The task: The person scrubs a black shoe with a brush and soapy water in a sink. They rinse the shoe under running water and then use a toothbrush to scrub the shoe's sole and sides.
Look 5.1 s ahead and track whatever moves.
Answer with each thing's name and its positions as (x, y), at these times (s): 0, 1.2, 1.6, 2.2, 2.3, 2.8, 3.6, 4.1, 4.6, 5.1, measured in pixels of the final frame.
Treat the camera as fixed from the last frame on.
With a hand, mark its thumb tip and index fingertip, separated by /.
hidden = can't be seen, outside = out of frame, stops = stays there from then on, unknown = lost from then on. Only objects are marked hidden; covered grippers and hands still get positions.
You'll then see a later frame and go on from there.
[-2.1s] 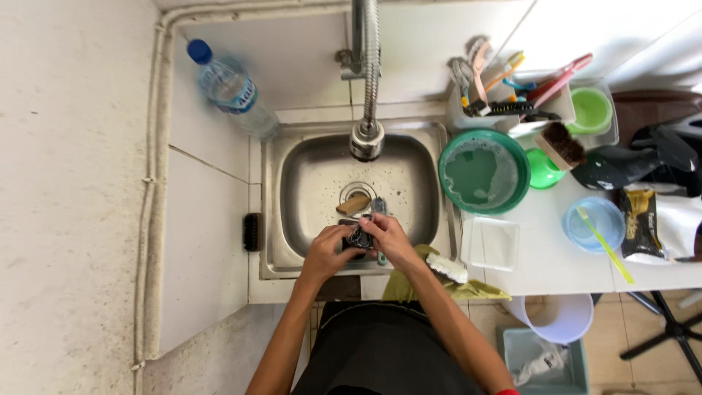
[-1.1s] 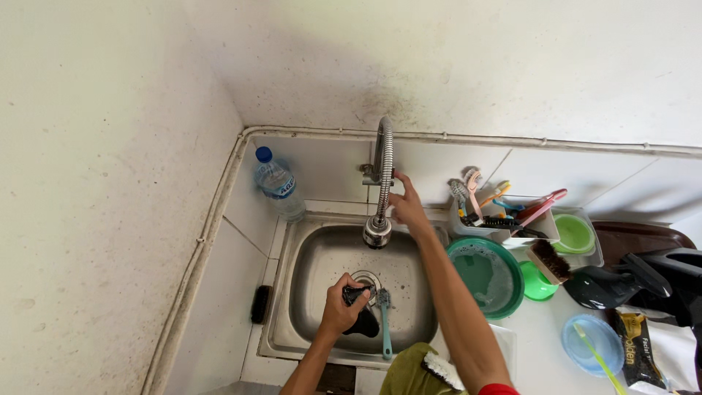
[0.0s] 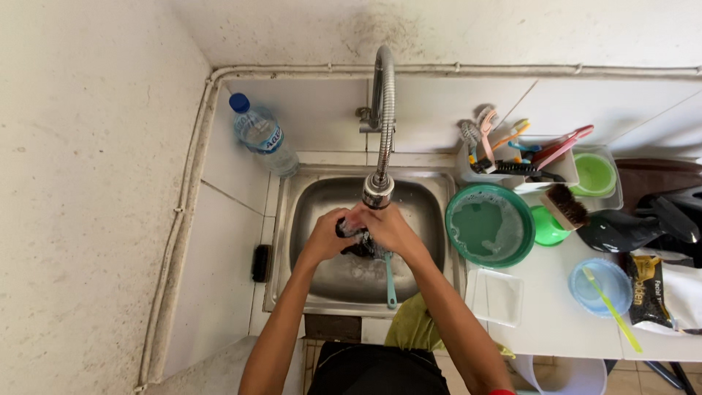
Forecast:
black shoe: (355, 239) (330, 252) (332, 265) (340, 270) (337, 271) (373, 285) (329, 266) (350, 269) stops
light blue long-handled brush: (389, 275) (390, 280) (382, 258) (367, 241) (372, 237) (479, 279) (503, 239) stops
small light wooden scrub brush: (357, 243) (357, 243) (357, 243) (357, 243) (357, 243) (357, 243) (375, 232) (370, 236) (373, 238) (367, 236)
left hand: (358, 238)/(358, 217) (324, 250)/(321, 241) (332, 263)/(334, 256) (338, 274)/(343, 263) (336, 276)/(342, 266) (363, 294)/(384, 290) (357, 283)/(366, 281) (352, 232)/(362, 231) (377, 229)/(382, 221) (358, 211)/(372, 218)
right hand: (362, 210)/(349, 219) (371, 249)/(387, 229) (364, 218)/(357, 231) (362, 206)/(350, 230) (364, 203)/(354, 226) (450, 243)/(461, 213) (380, 237)/(378, 236) (375, 219)/(365, 206) (381, 228)/(377, 207) (374, 226)/(371, 232)

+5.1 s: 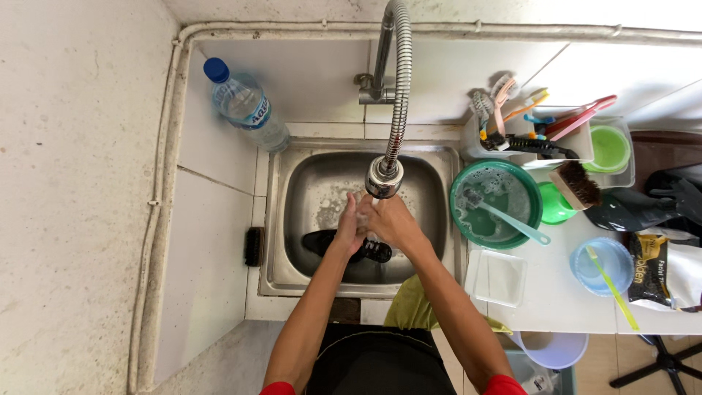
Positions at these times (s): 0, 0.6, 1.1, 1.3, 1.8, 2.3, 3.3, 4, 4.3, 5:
black shoe: (347, 246) (347, 246) (347, 246) (347, 246) (338, 248) (320, 252) (398, 243) (398, 231) (412, 230) (402, 238)
light blue long-handled brush: (505, 216) (505, 216) (505, 216) (505, 216) (505, 216) (505, 216) (505, 216) (519, 222) (503, 222) (512, 215)
small light wooden scrub brush: (363, 217) (320, 239) (286, 283) (285, 292) (268, 287) stops
chrome faucet lever: (396, 110) (396, 110) (396, 110) (396, 110) (396, 110) (396, 110) (404, 97) (400, 82) stops
left hand: (353, 190)/(367, 196) (311, 249)/(316, 230) (273, 291)/(273, 264) (290, 307)/(280, 276) (340, 266)/(334, 257) (350, 273)/(341, 247) (410, 263)/(395, 231) (409, 231)/(375, 215) (423, 233)/(396, 218) (399, 234)/(381, 230)
right hand: (371, 207)/(367, 213) (325, 247)/(319, 227) (278, 282)/(272, 282) (280, 310)/(270, 302) (359, 264)/(365, 240) (343, 253)/(330, 235) (384, 115)/(398, 97) (480, 212)/(487, 193) (477, 217)/(480, 204) (513, 234)/(506, 220)

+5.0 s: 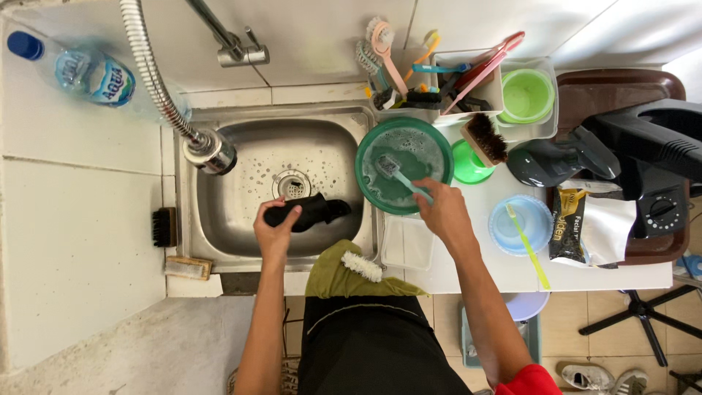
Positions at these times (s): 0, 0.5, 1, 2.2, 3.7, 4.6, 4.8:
black shoe: (307, 212) (299, 213) (282, 219) (272, 217) (279, 218) (282, 218) (286, 220)
light blue long-handled brush: (407, 181) (397, 181) (315, 220) (281, 210) (306, 217) (318, 225) (329, 217)
left hand: (301, 208)/(283, 205) (291, 222)/(272, 198) (265, 234)/(269, 200) (264, 235)/(272, 199) (266, 234)/(276, 198) (268, 235)/(281, 197) (291, 249)/(303, 200)
right hand: (416, 200)/(412, 186) (405, 200)/(405, 190) (331, 225)/(331, 218) (297, 217)/(299, 216) (320, 218)/(326, 217) (332, 231)/(337, 228) (342, 230)/(347, 222)

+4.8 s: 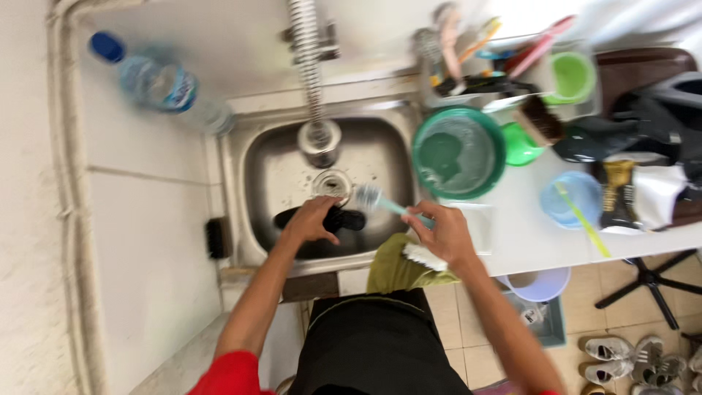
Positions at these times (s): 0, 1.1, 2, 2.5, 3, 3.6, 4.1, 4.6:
black shoe: (332, 219) (313, 218) (312, 221) (302, 216) (303, 225) (308, 224) (318, 222) (317, 222)
light blue long-handled brush: (395, 207) (336, 210) (333, 213) (313, 212) (319, 220) (324, 221) (344, 213) (359, 208)
left hand: (339, 248)/(343, 198) (295, 232)/(300, 205) (306, 245)/(308, 203) (297, 245)/(300, 197) (305, 242)/(308, 204) (313, 250)/(316, 204) stops
right hand: (407, 220)/(409, 212) (341, 213)/(344, 211) (342, 214)/(344, 210) (315, 216)/(321, 215) (313, 226)/(316, 221) (318, 224)/(322, 219) (356, 214)/(356, 210) (368, 213)/(374, 211)

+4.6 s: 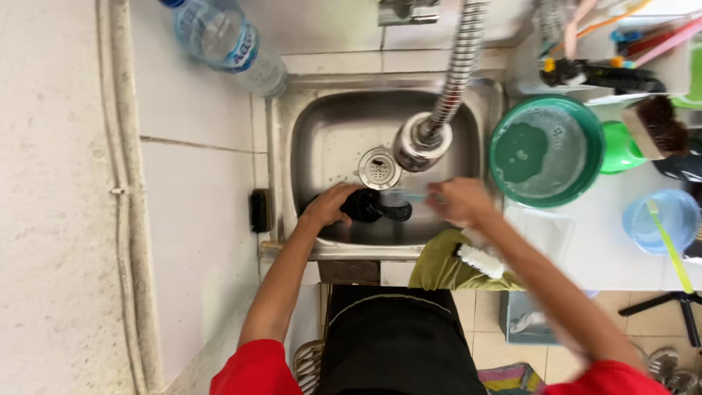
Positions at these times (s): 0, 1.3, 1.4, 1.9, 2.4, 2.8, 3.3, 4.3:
black shoe: (365, 205) (391, 214) (391, 214) (362, 208) (351, 200) (339, 193) (342, 181) (322, 192)
light blue long-handled brush: (415, 197) (523, 163) (529, 166) (439, 202) (368, 209) (364, 209) (364, 201) hidden
left hand: (351, 230)/(363, 186) (507, 178)/(488, 150) (510, 182)/(490, 152) (343, 230)/(335, 187) (345, 225)/(343, 181) (306, 156)/(333, 162) (304, 148)/(325, 153) (292, 156)/(319, 163)
right hand: (425, 205)/(431, 202) (545, 189)/(542, 170) (533, 178)/(549, 166) (467, 218)/(469, 216) (377, 208)/(382, 215) (365, 204)/(365, 218) (356, 198)/(354, 214) (347, 208)/(347, 226)

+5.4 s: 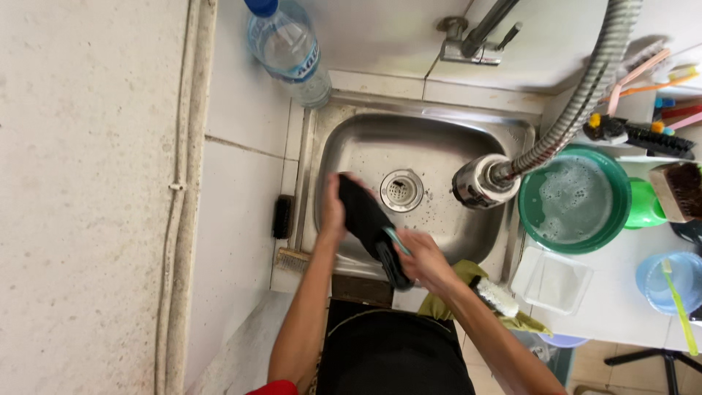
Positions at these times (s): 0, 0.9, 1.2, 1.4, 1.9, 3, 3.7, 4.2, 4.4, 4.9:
black shoe: (370, 225) (366, 217) (361, 211) (381, 214) (410, 217) (400, 231) (397, 223) (386, 223) (386, 227) (392, 228)
light blue long-handled brush: (396, 240) (402, 236) (383, 238) (433, 231) (566, 226) (406, 243) (395, 232) (407, 234) (399, 225) (417, 222)
left hand: (335, 170)/(358, 178) (320, 175)/(346, 179) (314, 172)/(337, 175) (345, 172)/(343, 182) (381, 199)/(369, 200) (392, 250)/(396, 212) (381, 248)/(391, 203) (378, 248)/(391, 206) (374, 244)/(390, 207) (375, 244)/(393, 201)
right hand: (402, 231)/(396, 250) (404, 229)/(402, 245) (390, 254)/(390, 255) (457, 257)/(460, 255) (568, 252)/(572, 233) (429, 253)/(420, 245) (408, 239)/(409, 252) (429, 242)/(425, 238) (421, 240)/(401, 225) (443, 244)/(424, 228)

